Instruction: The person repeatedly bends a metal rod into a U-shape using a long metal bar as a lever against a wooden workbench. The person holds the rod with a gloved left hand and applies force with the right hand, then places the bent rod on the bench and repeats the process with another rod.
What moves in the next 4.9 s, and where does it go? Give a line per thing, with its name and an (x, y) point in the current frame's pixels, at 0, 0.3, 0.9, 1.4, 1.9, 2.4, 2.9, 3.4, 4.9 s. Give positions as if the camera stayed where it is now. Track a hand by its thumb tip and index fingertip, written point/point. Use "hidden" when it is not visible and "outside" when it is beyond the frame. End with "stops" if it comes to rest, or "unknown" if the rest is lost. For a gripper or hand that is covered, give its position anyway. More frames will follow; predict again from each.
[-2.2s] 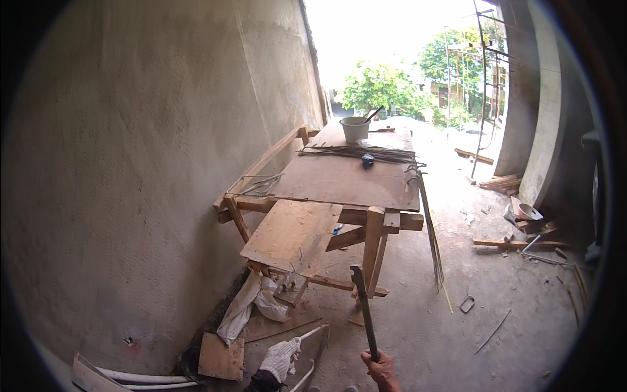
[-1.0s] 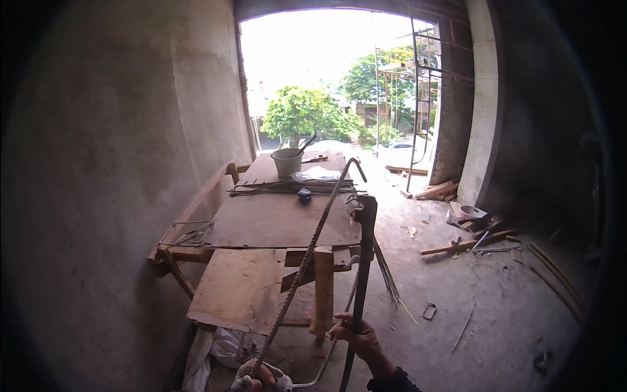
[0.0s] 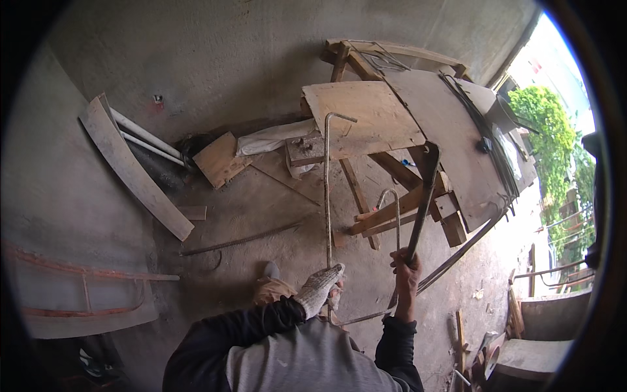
U-shaped steel rebar rod: (328, 216) (322, 228) (323, 232) (320, 233) (318, 235) (318, 235) (318, 237) (315, 235) (279, 243)
long dark metal bending bar: (419, 218) (402, 210) (402, 202) (398, 208) (382, 176) (384, 158) (384, 161) (386, 166) (396, 197)
left hand: (339, 268)/(341, 282) (345, 277)/(346, 289) (348, 278)/(351, 289) (341, 279)/(343, 290) (337, 278)/(342, 289) (336, 283)/(344, 292) (333, 282)/(341, 288) (333, 280)/(338, 289) (271, 311)/(272, 313)
right hand: (397, 255)/(399, 254) (394, 252)/(395, 252) (402, 246)/(405, 246) (401, 248)/(406, 248) (384, 189)/(394, 184) (389, 164)/(395, 160) (386, 170)/(399, 165) (380, 175)/(393, 172) (435, 223)/(442, 240)

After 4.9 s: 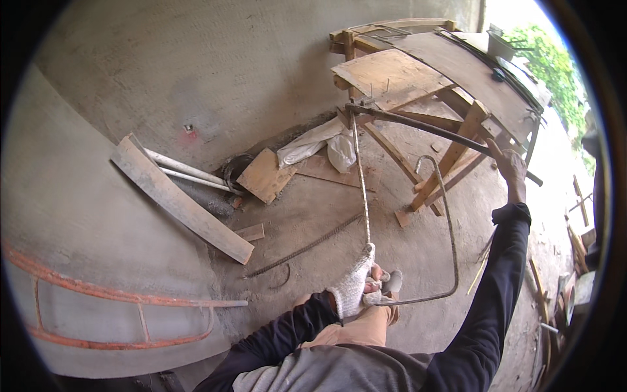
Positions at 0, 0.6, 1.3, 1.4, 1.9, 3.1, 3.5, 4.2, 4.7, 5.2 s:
U-shaped steel rebar rod: (364, 196) (280, 177) (302, 185) (301, 188) (292, 181) (274, 165) (265, 148) (272, 157) (271, 154) (269, 149)
long dark metal bending bar: (449, 135) (420, 205) (429, 196) (431, 195) (442, 180) (398, 218) (360, 218) (406, 209) (419, 208) (393, 215)
left hand: (375, 275)/(376, 278) (257, 201)/(252, 224) (252, 236)/(246, 258) (253, 239)/(247, 263) (244, 230)/(236, 251) (238, 192)/(219, 208) (232, 166)/(214, 177) (221, 182)/(214, 202) (220, 176)/(215, 194) (222, 170)/(212, 184)
right hand: (490, 142)/(501, 162) (439, 244)/(449, 275) (452, 241)/(467, 268) (457, 236)/(472, 261) (472, 216)/(488, 240) (390, 261)/(400, 300) (339, 265)/(341, 302) (409, 267)/(415, 303) (432, 259)/(441, 292) (388, 269)/(394, 305)

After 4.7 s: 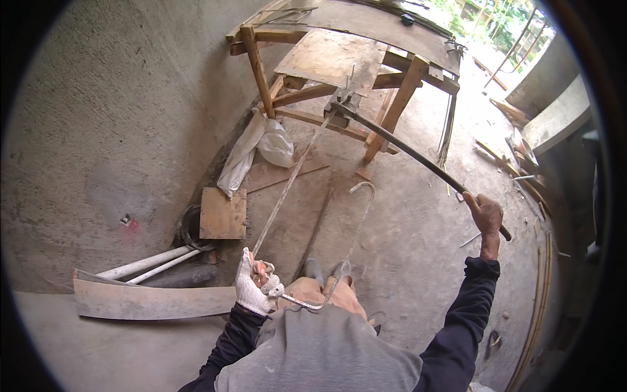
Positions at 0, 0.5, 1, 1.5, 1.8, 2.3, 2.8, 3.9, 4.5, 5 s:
U-shaped steel rebar rod: (284, 194) (280, 190) (268, 181) (278, 192) (287, 191) (292, 199) (313, 167) (309, 156) (304, 153) (314, 142)
long dark metal bending bar: (429, 165) (416, 181) (409, 199) (401, 184) (417, 169) (415, 135) (410, 142) (413, 171) (419, 180) (413, 182)
left hand: (241, 253)/(258, 275) (237, 245)/(248, 268) (221, 226)/(226, 248) (236, 244)/(251, 261) (247, 252)/(263, 268) (258, 256)/(270, 270) (285, 207)/(302, 221) (274, 201)/(288, 217) (273, 186)/(280, 205) (268, 194)/(282, 210)
right hand: (465, 195)/(477, 210) (447, 220)/(457, 239) (428, 236)/(437, 259) (419, 223)/(431, 233) (438, 196)/(450, 202) (430, 186)/(436, 196) (434, 191)/(440, 200) (465, 216)/(478, 230) (458, 231)/(467, 253) (441, 221)/(455, 234)

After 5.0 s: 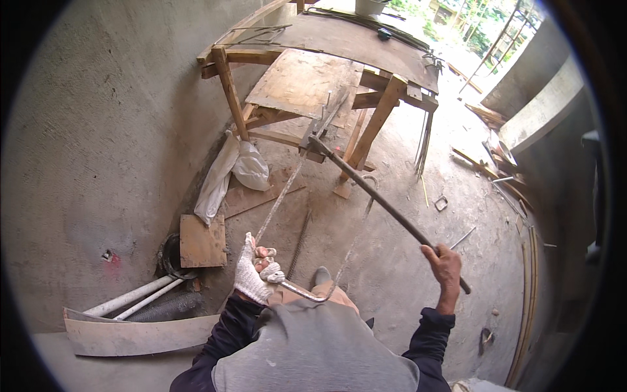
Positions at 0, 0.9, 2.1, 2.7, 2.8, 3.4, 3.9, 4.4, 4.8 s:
U-shaped steel rebar rod: (290, 181) (286, 185) (321, 130) (325, 122) (324, 123) (329, 121) (335, 111) stops
long dark metal bending bar: (392, 211) (342, 167) (369, 91) (365, 82) (363, 81) (368, 91) (359, 101) (370, 101) (414, 99)
left hand: (247, 238)/(262, 255) (246, 243)/(265, 253) (294, 163)/(280, 163) (316, 165)/(314, 176) (335, 168)/(337, 179) (343, 169)/(343, 177) (335, 171)/(326, 176) (394, 162)/(377, 164) (397, 158)/(383, 165)
right hand: (422, 248)/(436, 258) (369, 223)/(368, 221) (391, 144)/(392, 143) (391, 132)/(392, 132) (391, 131)/(392, 131) (395, 137)/(396, 138) (393, 142)/(393, 141) (395, 141)/(392, 139) (427, 139)/(425, 141)

